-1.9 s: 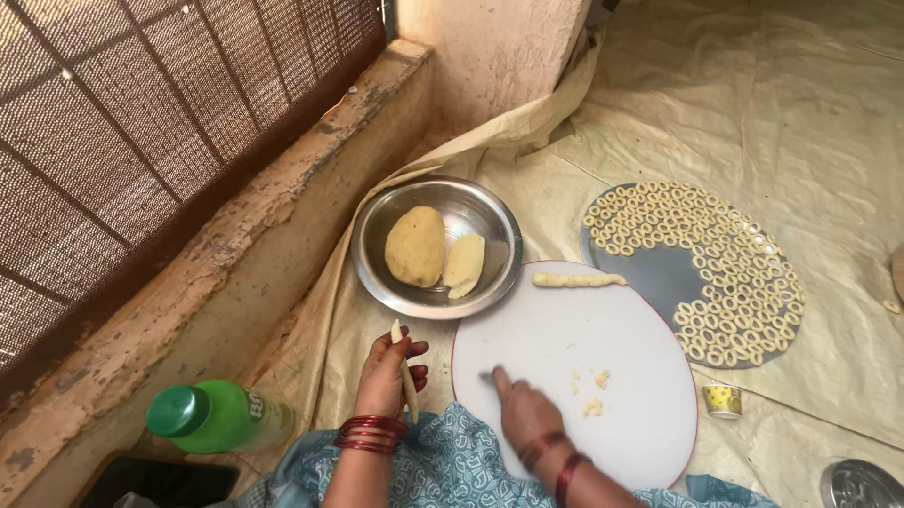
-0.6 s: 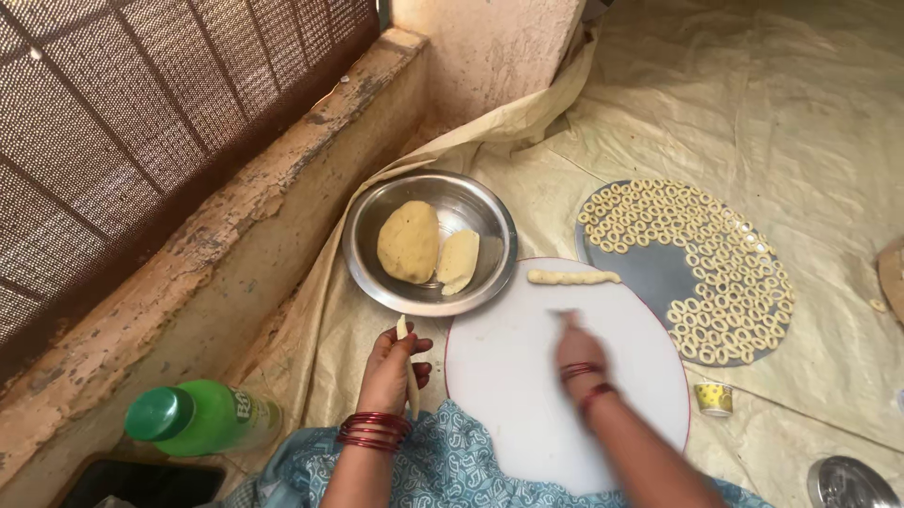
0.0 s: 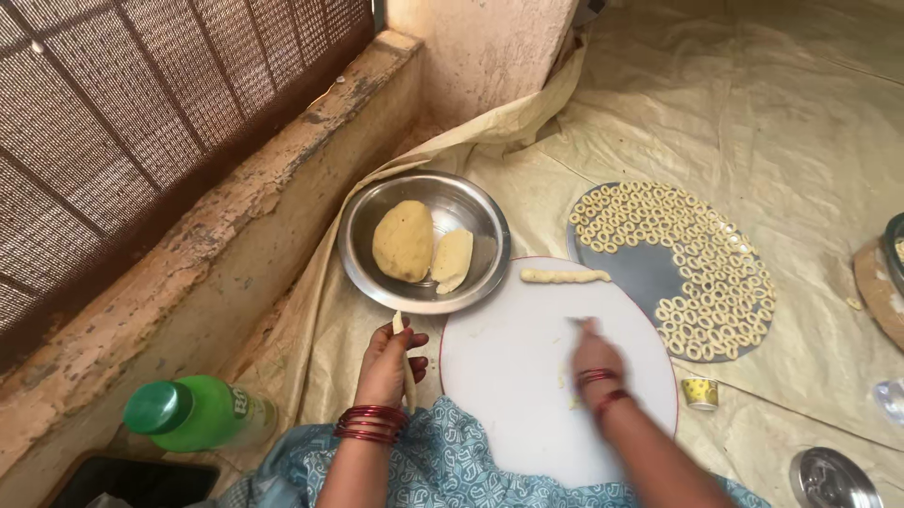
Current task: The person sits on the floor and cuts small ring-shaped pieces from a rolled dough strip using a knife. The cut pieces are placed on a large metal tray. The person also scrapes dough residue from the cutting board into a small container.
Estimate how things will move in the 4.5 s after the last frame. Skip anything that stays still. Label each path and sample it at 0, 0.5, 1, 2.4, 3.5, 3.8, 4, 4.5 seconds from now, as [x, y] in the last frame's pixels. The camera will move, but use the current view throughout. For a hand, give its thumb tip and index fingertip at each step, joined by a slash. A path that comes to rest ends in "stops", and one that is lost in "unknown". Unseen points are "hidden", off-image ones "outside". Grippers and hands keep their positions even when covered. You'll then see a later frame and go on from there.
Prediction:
small knife: [578, 323] [619, 330] [509, 336] [509, 354] [601, 342] [538, 338] [585, 332] [557, 360]
right hand: [586, 326]/[589, 335] [631, 331]/[629, 349] [522, 342]/[524, 353] [528, 370]/[528, 362] [614, 345]/[615, 356] [554, 339]/[557, 353] [592, 337]/[593, 340] [580, 370]/[573, 359]

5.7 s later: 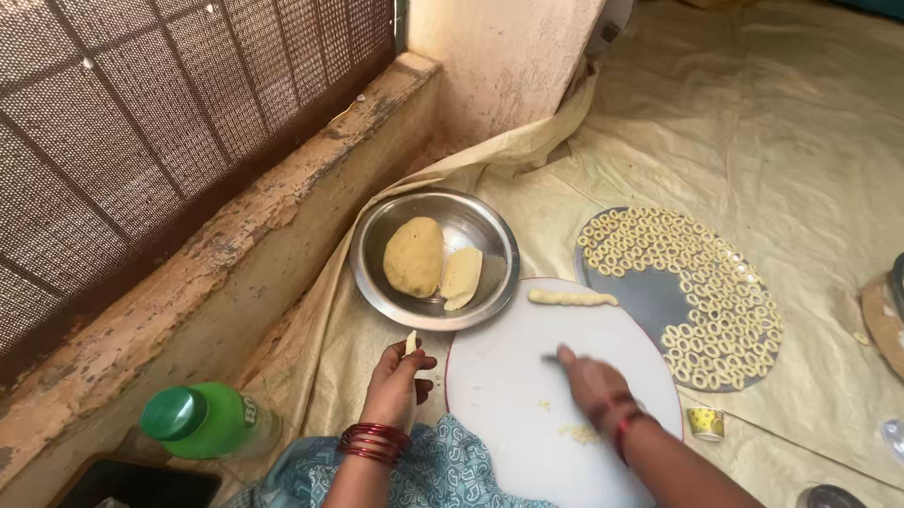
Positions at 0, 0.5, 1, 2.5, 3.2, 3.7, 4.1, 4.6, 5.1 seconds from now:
small knife: [552, 360] [564, 389] [562, 321] [534, 392] [550, 408] [587, 384] [596, 374] [566, 382] [551, 385]
thin rolled dough strip: [411, 351] [414, 352] [414, 349] [418, 386] stops
right hand: [565, 353]/[568, 367] [590, 396]/[577, 383] [575, 325]/[581, 338] [560, 390]/[562, 396] [576, 393]/[581, 415] [593, 402]/[595, 396] [599, 387]/[599, 394] [584, 386]/[575, 381] [576, 385]/[576, 379]

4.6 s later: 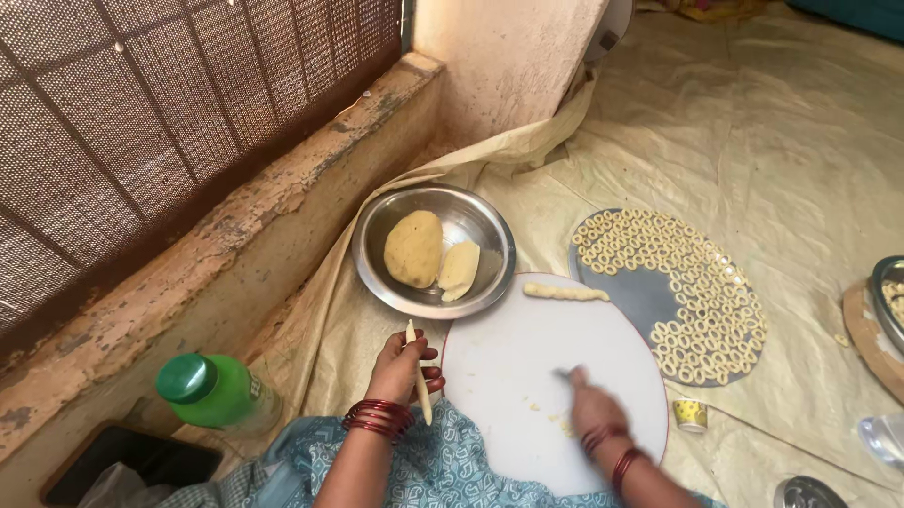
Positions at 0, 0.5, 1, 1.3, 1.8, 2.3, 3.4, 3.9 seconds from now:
small knife: [564, 375] [549, 379] [552, 361] [536, 382] [541, 366] [550, 347] [528, 336] [517, 325]
right hand: [582, 379]/[572, 376] [574, 378]/[574, 374] [567, 371]/[569, 372] [558, 382]/[558, 377] [555, 366]/[556, 384] [558, 359]/[561, 362] [543, 341]/[544, 341] [533, 336]/[535, 331]

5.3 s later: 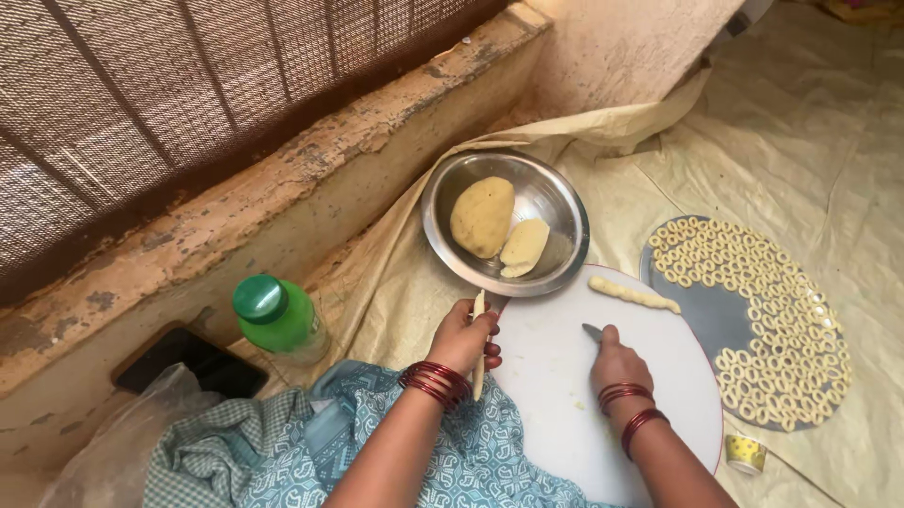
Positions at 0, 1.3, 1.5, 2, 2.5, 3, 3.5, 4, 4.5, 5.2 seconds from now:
small knife: [593, 332] [572, 340] [554, 367] [562, 370] [573, 379] [565, 388] [589, 390] [596, 391] [630, 418] [667, 428]
right hand: [604, 347]/[606, 345] [585, 357]/[586, 352] [572, 384]/[571, 375] [579, 389]/[580, 378] [589, 398]/[591, 389] [582, 403]/[585, 395] [602, 403]/[608, 401] [610, 411]/[613, 404] [647, 432]/[650, 430] [678, 442]/[682, 440]

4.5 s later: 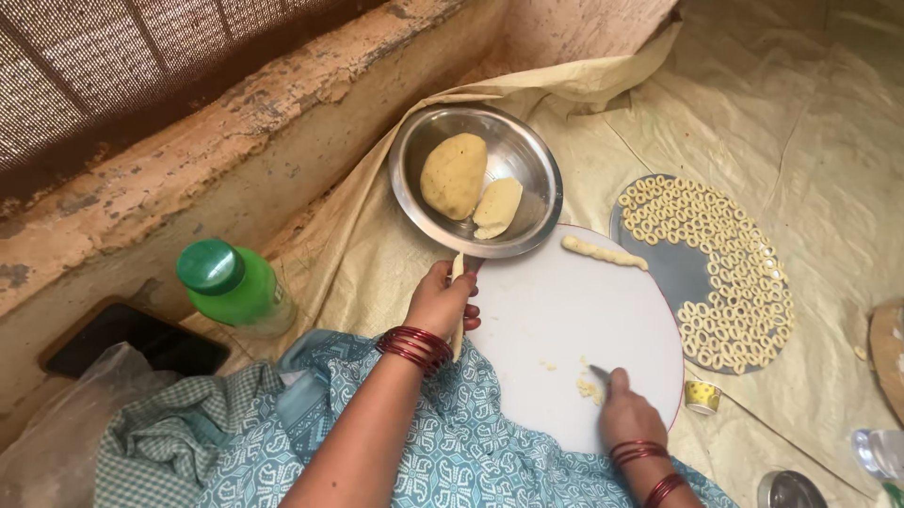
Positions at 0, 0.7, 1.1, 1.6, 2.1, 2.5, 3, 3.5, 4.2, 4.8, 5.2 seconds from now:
small knife: [600, 374] [634, 382] [602, 388] [622, 365] [652, 364] [644, 372] [661, 363] [660, 368] [646, 395] [656, 340] [657, 371]
thin rolled dough strip: [459, 308] [456, 306] [456, 306] [456, 276] [456, 273] [457, 302] [453, 303] [451, 303] [449, 303] [446, 303] [451, 293]
left hand: [470, 277]/[468, 274] [468, 274]/[466, 273] [468, 274]/[466, 273] [469, 273]/[468, 273] [470, 274]/[468, 271] [470, 272]/[469, 270] [466, 275]/[446, 259] [463, 273]/[441, 253] [462, 273]/[440, 253] [462, 276]/[443, 255] [472, 279]/[451, 257]
right hand: [616, 387]/[618, 384] [644, 395]/[646, 393] [608, 398]/[617, 398] [628, 377]/[633, 379] [661, 372]/[666, 367] [655, 383]/[658, 383] [669, 374]/[670, 374] [667, 376]/[673, 378] [658, 408]/[662, 404] [673, 356]/[673, 353] [675, 376]/[671, 379]

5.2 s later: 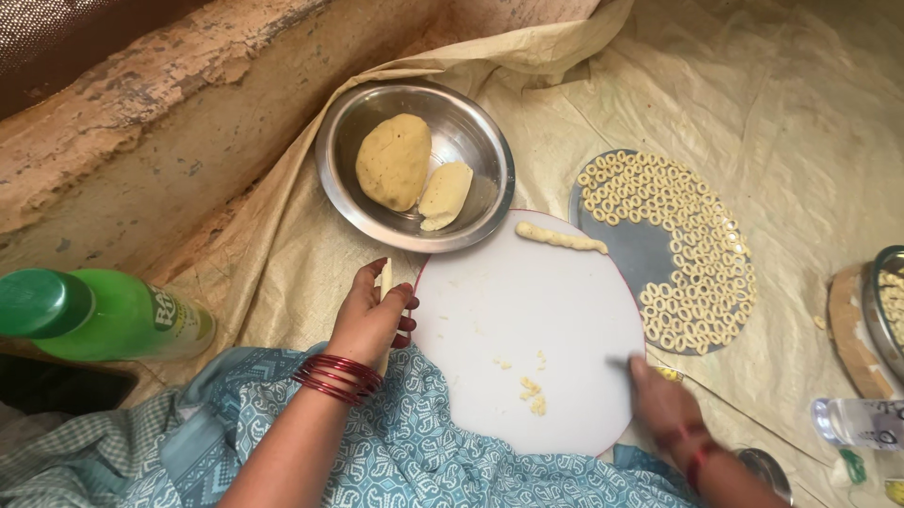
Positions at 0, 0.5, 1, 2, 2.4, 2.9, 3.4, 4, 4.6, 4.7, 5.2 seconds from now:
small knife: [620, 364] [606, 352] [610, 317] [581, 377] [572, 389] [592, 346] [613, 316] [607, 333] [598, 342] [578, 358] [588, 356]
thin rolled dough strip: [386, 306] [394, 280] [396, 284] [391, 285] [390, 284] [396, 283] [398, 283] stops
left hand: [407, 290]/[386, 264] [403, 288]/[397, 269] [405, 289]/[400, 275] [398, 292]/[392, 274] [400, 288]/[396, 273] [405, 289]/[403, 275] stops
right hand: [639, 369]/[634, 371] [619, 356]/[615, 359] [629, 330]/[630, 324] [599, 390]/[601, 383] [590, 398]/[593, 398] [601, 359]/[608, 357] [611, 328]/[620, 330] [606, 347]/[616, 349] [603, 364]/[608, 346] [600, 371]/[600, 356] [602, 368]/[606, 361]

